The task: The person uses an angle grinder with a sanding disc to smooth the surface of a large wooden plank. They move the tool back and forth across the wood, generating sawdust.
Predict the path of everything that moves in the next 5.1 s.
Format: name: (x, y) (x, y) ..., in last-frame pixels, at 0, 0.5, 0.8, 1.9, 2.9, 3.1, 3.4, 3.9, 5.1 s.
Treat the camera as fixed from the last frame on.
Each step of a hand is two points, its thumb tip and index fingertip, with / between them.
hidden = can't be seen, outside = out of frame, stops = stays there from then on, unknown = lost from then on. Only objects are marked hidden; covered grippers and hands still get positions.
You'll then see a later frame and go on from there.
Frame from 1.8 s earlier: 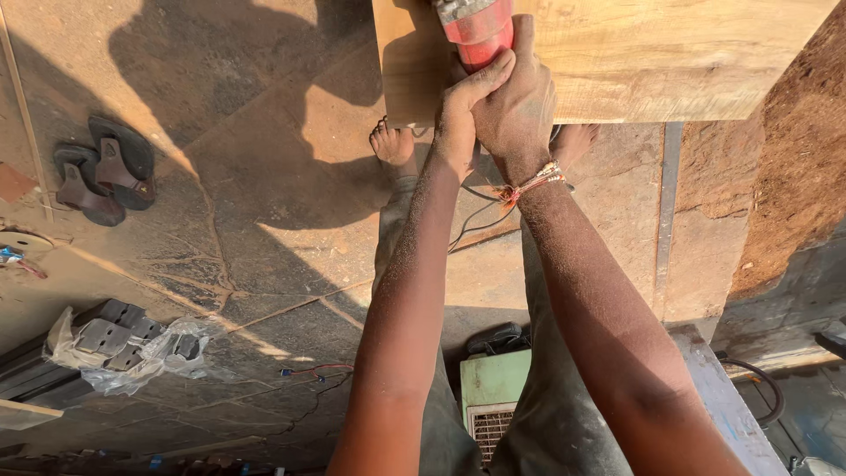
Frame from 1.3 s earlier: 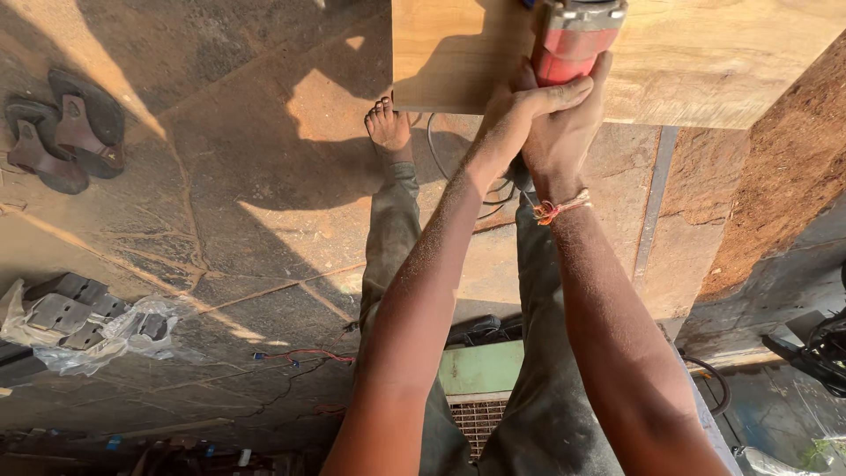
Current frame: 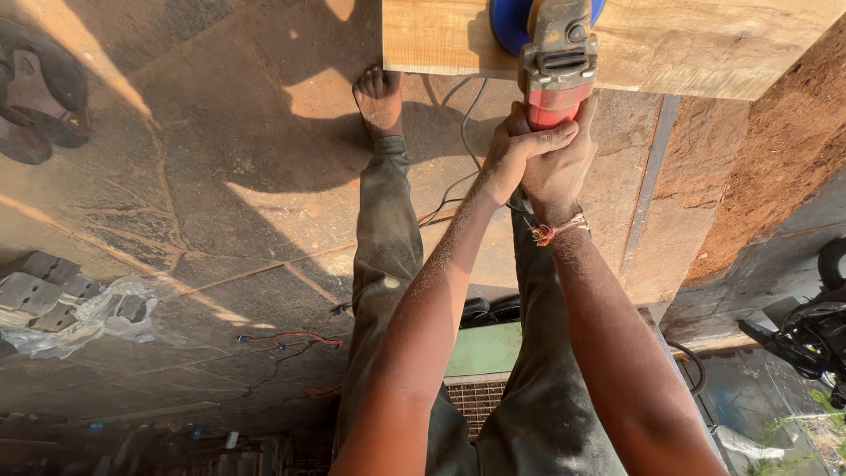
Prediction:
red angle grinder with blue sanding disc: (558, 63) (461, 13) (598, 24) (699, 77) (703, 51) (749, 65) (701, 41) outside outside
left hand: (566, 130)/(554, 108) (485, 46)/(502, 24) (611, 75)/(596, 56) (677, 145)/(650, 123) (712, 94)/(680, 72) (764, 102)/(727, 60) (684, 100)/(663, 73) (549, 8)/outside (476, 39)/(494, 22)
right hand: (513, 109)/(572, 83) (466, 35)/(502, 5) (557, 67)/(615, 41) (630, 105)/(679, 96) (659, 72)/(725, 49) (716, 60)/(763, 59) (635, 72)/(689, 56) outside (447, 38)/outside

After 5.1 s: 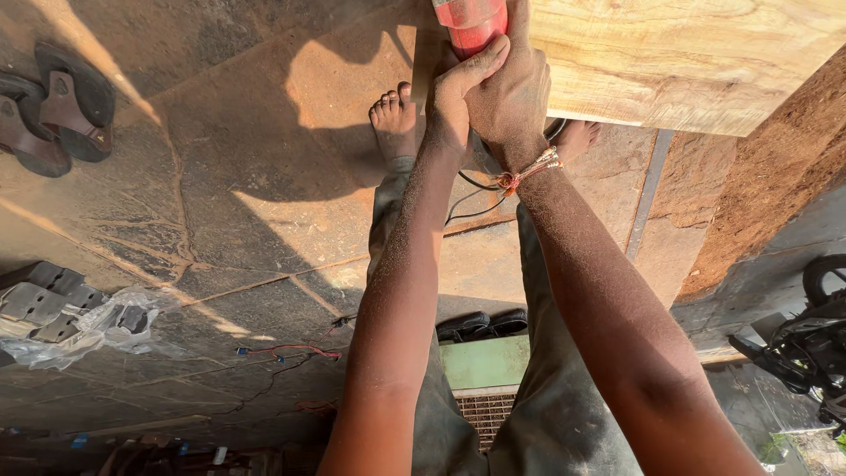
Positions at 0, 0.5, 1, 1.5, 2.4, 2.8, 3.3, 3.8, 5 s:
red angle grinder with blue sanding disc: (472, 16) (452, 58) (472, 113) (524, 133) (466, 119) (560, 129) (517, 112) (458, 77) (609, 122)
left hand: (485, 54)/(504, 39) (482, 108)/(483, 93) (505, 164)/(502, 146) (530, 184)/(524, 161) (495, 177)/(496, 156) (554, 189)/(544, 158) (527, 172)/(520, 153) (484, 127)/(490, 113) (605, 184)/(591, 160)
right hand: (458, 52)/outside (440, 109)/(483, 79) (470, 160)/(503, 134) (492, 167)/(538, 145) (460, 168)/(495, 147) (513, 165)/(561, 149) (485, 153)/(526, 140) (452, 117)/(493, 93) (573, 163)/(617, 148)

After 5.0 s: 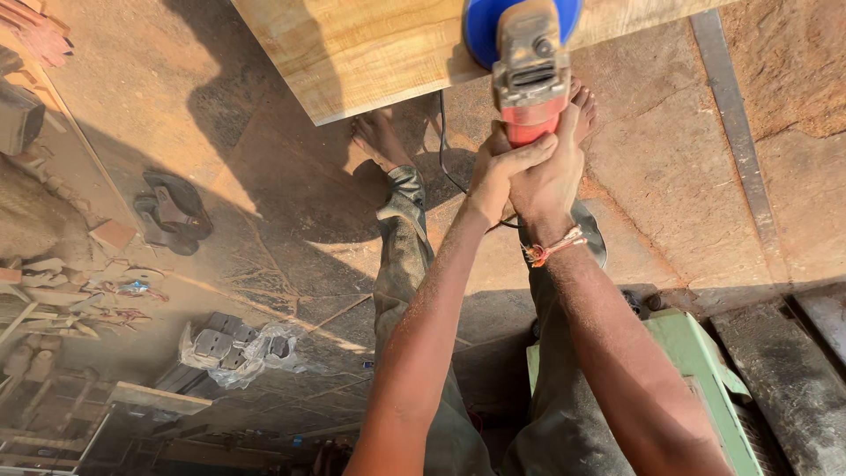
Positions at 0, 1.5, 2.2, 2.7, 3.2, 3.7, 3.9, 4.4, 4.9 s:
red angle grinder with blue sanding disc: (530, 74) (454, 38) (716, 43) (620, 1) (694, 74) (582, 3) (626, 24) (731, 74) (662, 115)
left hand: (545, 142)/(541, 119) (493, 87)/(497, 65) (688, 102)/(661, 76) (623, 47)/(617, 31) (686, 147)/(644, 117) (612, 56)/(608, 39) outside (717, 140)/(687, 117) (661, 178)/(636, 154)
right hand: (502, 130)/(547, 99) (472, 94)/(508, 45) (640, 61)/(708, 48) (574, 32)/outside (637, 116)/(697, 100) (582, 58)/(627, 35) outside (670, 101)/(710, 105) (610, 147)/(650, 142)

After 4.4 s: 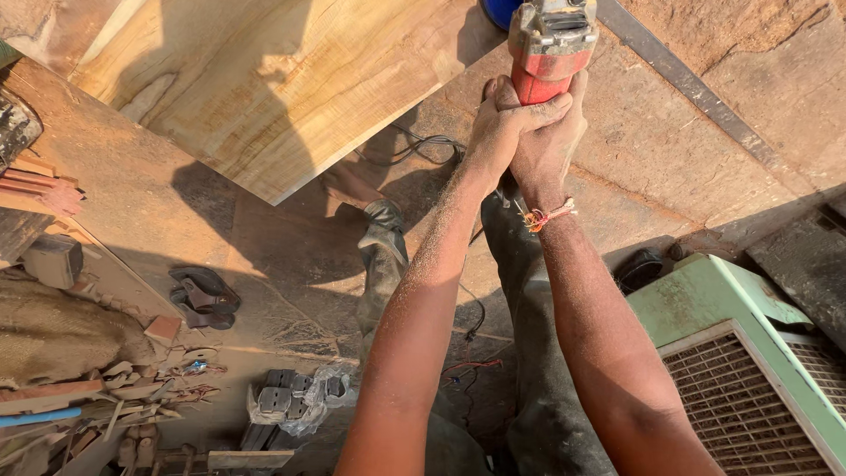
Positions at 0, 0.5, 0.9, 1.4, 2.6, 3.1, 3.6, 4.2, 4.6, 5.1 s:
red angle grinder with blue sanding disc: (551, 34) (513, 90) (445, 135) (581, 79) (418, 133) (410, 126) (560, 63) (607, 62) (605, 43) (493, 16)
large wooden plank: (278, 77) (278, 77) (278, 77) (278, 77) (278, 77) (278, 77) (278, 77) (300, 75) (202, 56) (137, 153)
left hand: (560, 101)/(542, 84) (528, 151)/(513, 131) (473, 181)/(466, 158) (583, 138)/(560, 119) (436, 190)/(428, 167) (453, 164)/(453, 142) (579, 100)/(565, 85) (343, 105)/(365, 92) (271, 48)/(296, 30) (498, 82)/(514, 63)
right hand: (500, 77)/(547, 69) (472, 133)/(517, 117) (430, 179)/(469, 155) (530, 117)/(568, 105) (389, 181)/(430, 170) (423, 173)/(448, 129) (522, 107)/(565, 78) (551, 100)/(575, 83) (550, 88)/(579, 70) (458, 45)/(503, 9)

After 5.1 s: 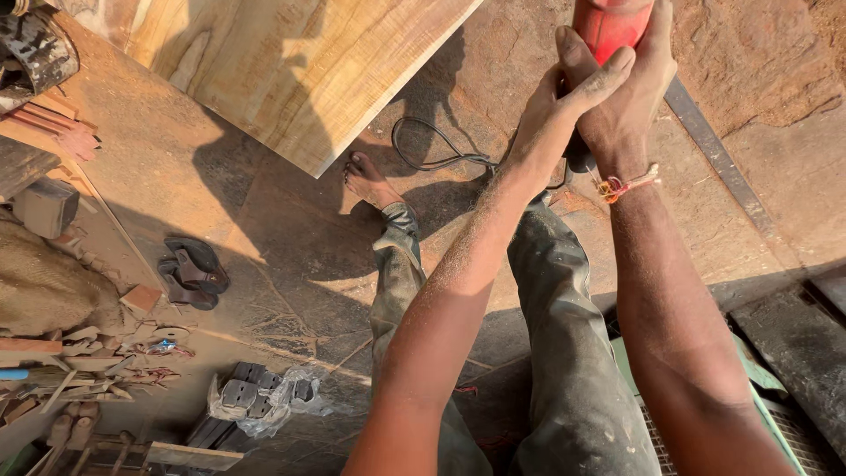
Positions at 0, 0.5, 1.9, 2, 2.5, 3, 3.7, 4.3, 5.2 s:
red angle grinder with blue sanding disc: (612, 19) (530, 26) (558, 21) (568, 14) (440, 52) (522, 48) (479, 69) (375, 123) (418, 82)
left hand: (610, 80)/(609, 70) (542, 74)/(534, 57) (578, 69)/(575, 52) (580, 64)/(579, 53) (481, 92)/(489, 70) (547, 102)/(530, 83) (493, 126)/(495, 110) (399, 172)/(400, 155) (436, 127)/(449, 105)
right hand: (575, 41)/(625, 12) (493, 67)/(542, 40) (523, 70)/(569, 29) (532, 62)/(577, 22) (459, 94)/(486, 61) (495, 99)/(544, 68) (448, 119)/(494, 87) (359, 169)/(393, 155) (416, 128)/(442, 100)

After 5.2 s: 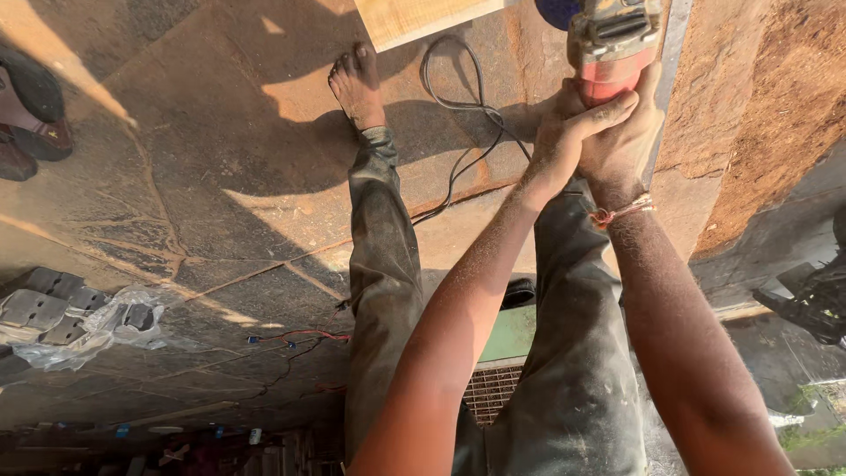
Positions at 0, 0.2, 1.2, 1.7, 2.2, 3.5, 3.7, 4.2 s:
red angle grinder with blue sanding disc: (615, 37) (678, 37) (641, 41) (470, 69) (382, 94) (460, 41) (380, 52) (460, 44)
left hand: (625, 103)/(622, 80) (655, 107)/(609, 67) (616, 121)/(596, 84) (494, 134)/(497, 111) (414, 146)/(426, 127) (460, 119)/(462, 90) (390, 124)/(406, 102) (457, 132)/(467, 101)
right hand: (575, 92)/(625, 71) (606, 78)/(651, 60) (576, 91)/(636, 62) (447, 120)/(491, 92) (389, 138)/(426, 97) (418, 89)/(474, 59) (363, 108)/(408, 65) (436, 103)/(483, 63)

